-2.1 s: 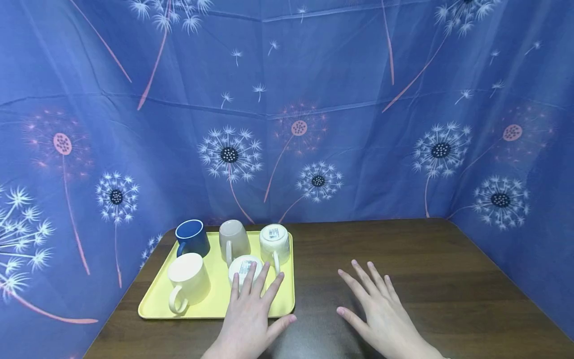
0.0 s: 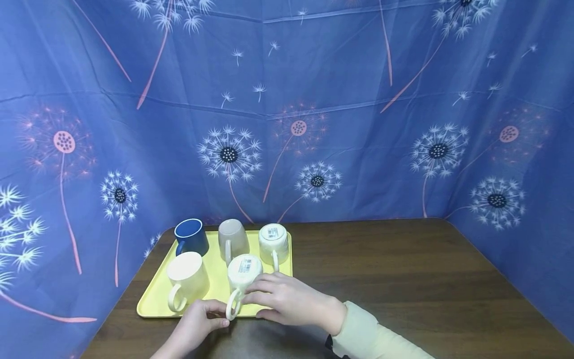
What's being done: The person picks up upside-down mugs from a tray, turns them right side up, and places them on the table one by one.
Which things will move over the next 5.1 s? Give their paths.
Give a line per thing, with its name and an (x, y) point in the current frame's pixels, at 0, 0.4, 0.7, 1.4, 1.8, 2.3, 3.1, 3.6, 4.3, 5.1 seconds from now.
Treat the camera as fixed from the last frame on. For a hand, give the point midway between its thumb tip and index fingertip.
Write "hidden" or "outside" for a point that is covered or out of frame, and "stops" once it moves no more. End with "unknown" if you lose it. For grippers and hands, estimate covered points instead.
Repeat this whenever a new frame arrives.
pale green embossed mug: (245, 278) (245, 279) (245, 278) (247, 273) (246, 273) (251, 277) (259, 295) (266, 304) (282, 293) (298, 290)
left hand: (236, 323) (234, 324) (233, 320) (237, 304) (238, 293) (242, 289) (251, 296) (255, 299) (270, 277) (288, 278)
right hand: (254, 313) (247, 315) (245, 311) (248, 290) (253, 278) (253, 269) (256, 281) (265, 285) (284, 269) (303, 265)

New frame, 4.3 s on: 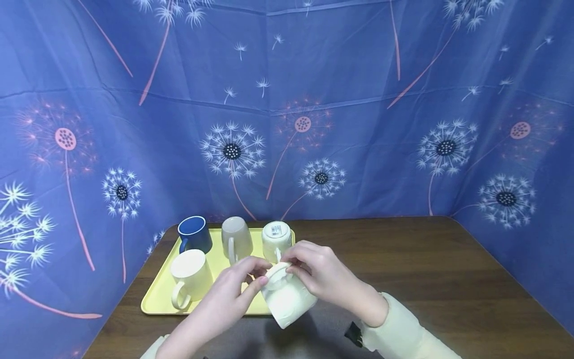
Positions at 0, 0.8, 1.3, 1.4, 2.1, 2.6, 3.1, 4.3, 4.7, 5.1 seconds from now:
pale green embossed mug: (289, 297) (304, 294) (309, 296) (309, 295) (309, 295) (302, 296) (298, 295) (297, 295) (296, 285) (297, 279)
left hand: (275, 278) (293, 280) (297, 282) (297, 282) (305, 277) (307, 275) (308, 273) (321, 284) (324, 284) (321, 276)
right hand: (289, 270) (309, 266) (316, 270) (317, 271) (326, 273) (330, 278) (329, 282) (326, 300) (328, 306) (328, 304)

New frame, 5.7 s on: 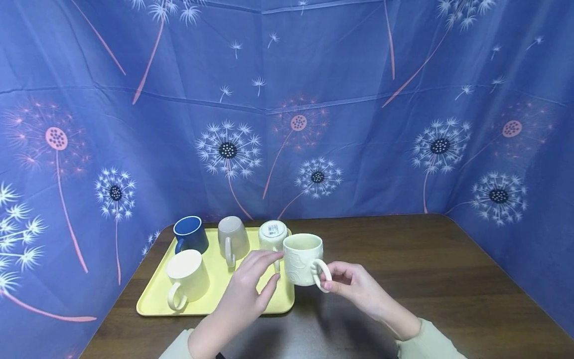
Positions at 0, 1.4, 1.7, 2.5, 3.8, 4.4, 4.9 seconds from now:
pale green embossed mug: (304, 260) (321, 228) (323, 227) stops
left hand: (285, 267) (182, 295) (166, 300) (175, 318) (186, 315) (186, 309) (185, 298)
right hand: (327, 286) (331, 252) (331, 249) (331, 248) (332, 256) (338, 252) (337, 249)

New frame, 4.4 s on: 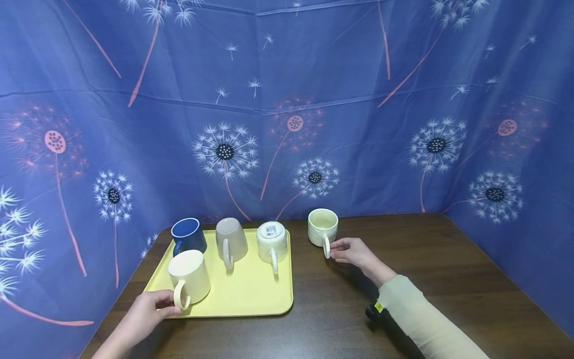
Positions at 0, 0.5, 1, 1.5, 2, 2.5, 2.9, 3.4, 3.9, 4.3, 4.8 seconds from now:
pale yellow mug: (189, 277) (191, 275) (191, 276) (193, 279) (197, 282) (206, 285) (220, 284) (242, 285) (264, 286) (273, 293) (282, 300)
left hand: (184, 311) (183, 300) (183, 293) (184, 291) (188, 292) (198, 292) (211, 291) (233, 290) (256, 289) (267, 292) (274, 298)
right hand: (336, 253) (335, 249) (326, 253) (316, 258) (312, 261) (309, 260) (301, 257) (296, 260) (292, 267) (289, 273) (287, 280)

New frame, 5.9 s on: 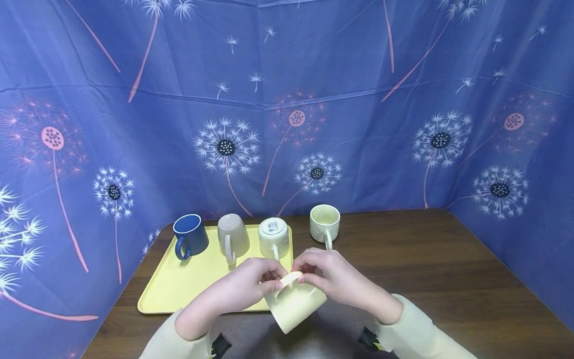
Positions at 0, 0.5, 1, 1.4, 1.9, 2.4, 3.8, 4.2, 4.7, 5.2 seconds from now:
pale yellow mug: (296, 302) (300, 294) (305, 291) (306, 290) (305, 291) (301, 297) (297, 316) (298, 318) (298, 312) (305, 302)
left hand: (289, 289) (295, 283) (297, 275) (302, 275) (303, 276) (306, 277) (313, 294) (314, 296) (313, 291) (316, 280)
right hand: (301, 281) (307, 275) (314, 272) (319, 272) (321, 276) (323, 282) (318, 304) (318, 309) (318, 306) (323, 299)

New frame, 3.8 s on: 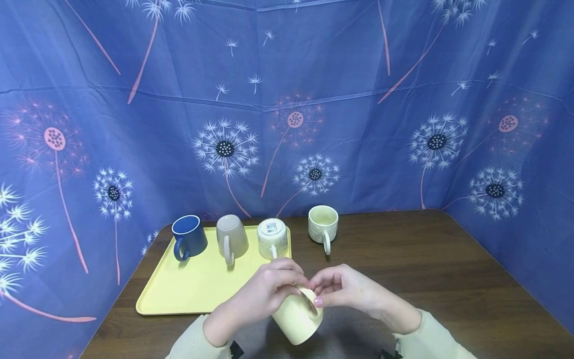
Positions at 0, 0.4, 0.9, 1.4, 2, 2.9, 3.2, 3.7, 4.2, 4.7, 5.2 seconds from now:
pale yellow mug: (296, 314) (297, 317) (297, 311) (304, 300) (316, 268) (345, 234) (355, 223) (358, 217) stops
left hand: (311, 292) (312, 295) (312, 290) (314, 279) (295, 256) (277, 259) (279, 263) (280, 267) (282, 271) stops
right hand: (317, 303) (316, 308) (316, 304) (321, 297) (340, 276) (367, 245) (373, 237) stops

